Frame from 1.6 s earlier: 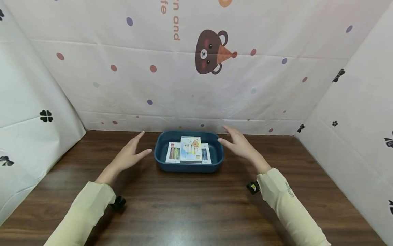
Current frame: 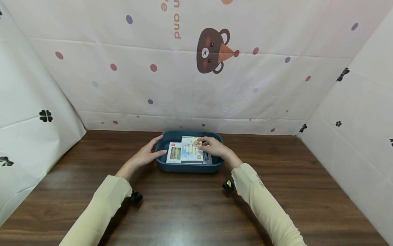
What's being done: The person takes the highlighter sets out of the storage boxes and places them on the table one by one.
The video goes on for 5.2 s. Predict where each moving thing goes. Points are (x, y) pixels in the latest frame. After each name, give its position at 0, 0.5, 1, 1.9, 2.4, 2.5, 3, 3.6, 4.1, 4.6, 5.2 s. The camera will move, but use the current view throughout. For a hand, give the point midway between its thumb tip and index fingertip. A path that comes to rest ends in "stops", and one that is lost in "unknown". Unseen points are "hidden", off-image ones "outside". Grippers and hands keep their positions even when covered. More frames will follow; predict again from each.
pastel highlighter set in cartoon box: (192, 149) (192, 149) (192, 148) (194, 149) (194, 148) (194, 147) (193, 147) (195, 146) (203, 142) (212, 139) (225, 138)
right hand: (199, 144) (199, 146) (199, 145) (201, 146) (199, 146) (199, 146) (199, 147) (201, 145) (210, 142) (221, 139) (234, 138)

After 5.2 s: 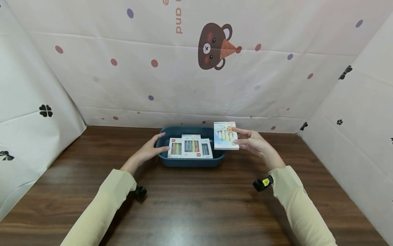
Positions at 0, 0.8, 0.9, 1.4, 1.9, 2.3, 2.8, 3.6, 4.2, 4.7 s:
pastel highlighter set in cartoon box: (226, 135) (238, 137) (239, 138) (242, 143) (241, 146) (241, 148) (239, 150) (239, 152) stops
right hand: (235, 135) (248, 138) (249, 138) (252, 143) (251, 146) (250, 148) (249, 150) (248, 151) stops

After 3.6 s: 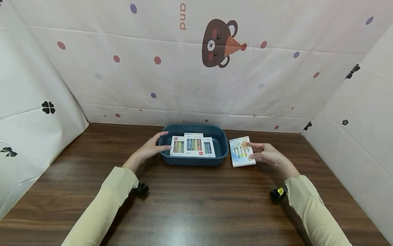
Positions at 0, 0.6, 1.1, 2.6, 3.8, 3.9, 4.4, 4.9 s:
right hand: (251, 151) (251, 152) (252, 153) (245, 141) (230, 130) (228, 130) (223, 130) (217, 131)

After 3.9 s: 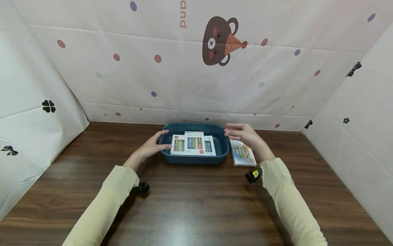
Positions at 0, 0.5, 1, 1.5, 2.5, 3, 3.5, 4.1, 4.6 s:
highlighter set in white windowed box: (195, 143) (195, 143) (195, 143) (195, 143) (195, 143) (194, 142) (192, 143) (187, 143) (185, 143)
right hand: (229, 128) (223, 129) (217, 129) (212, 132) (205, 137) (203, 140) (200, 140) (195, 142) (193, 142)

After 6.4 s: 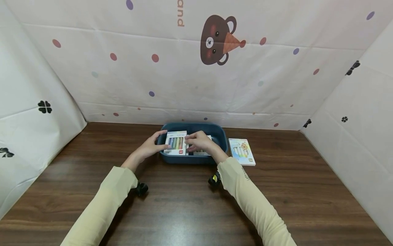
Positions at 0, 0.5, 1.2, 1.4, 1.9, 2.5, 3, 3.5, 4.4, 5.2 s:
highlighter set in white windowed box: (176, 143) (175, 141) (175, 142) (176, 141) (177, 139) (182, 139) (185, 138) (190, 135) (200, 132) (211, 129)
right hand: (184, 141) (184, 138) (180, 142) (180, 141) (184, 139) (190, 139) (194, 137) (199, 135) (210, 132) (221, 129)

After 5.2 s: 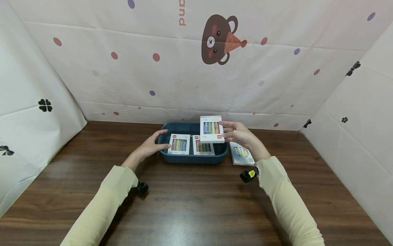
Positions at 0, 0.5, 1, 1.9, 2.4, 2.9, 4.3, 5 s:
highlighter set in white windowed box: (212, 128) (218, 127) (224, 126) (237, 127) (244, 128) (249, 128) (259, 133) (261, 135)
right hand: (222, 129) (228, 128) (235, 129) (249, 129) (256, 129) (261, 130) (271, 134) (274, 136)

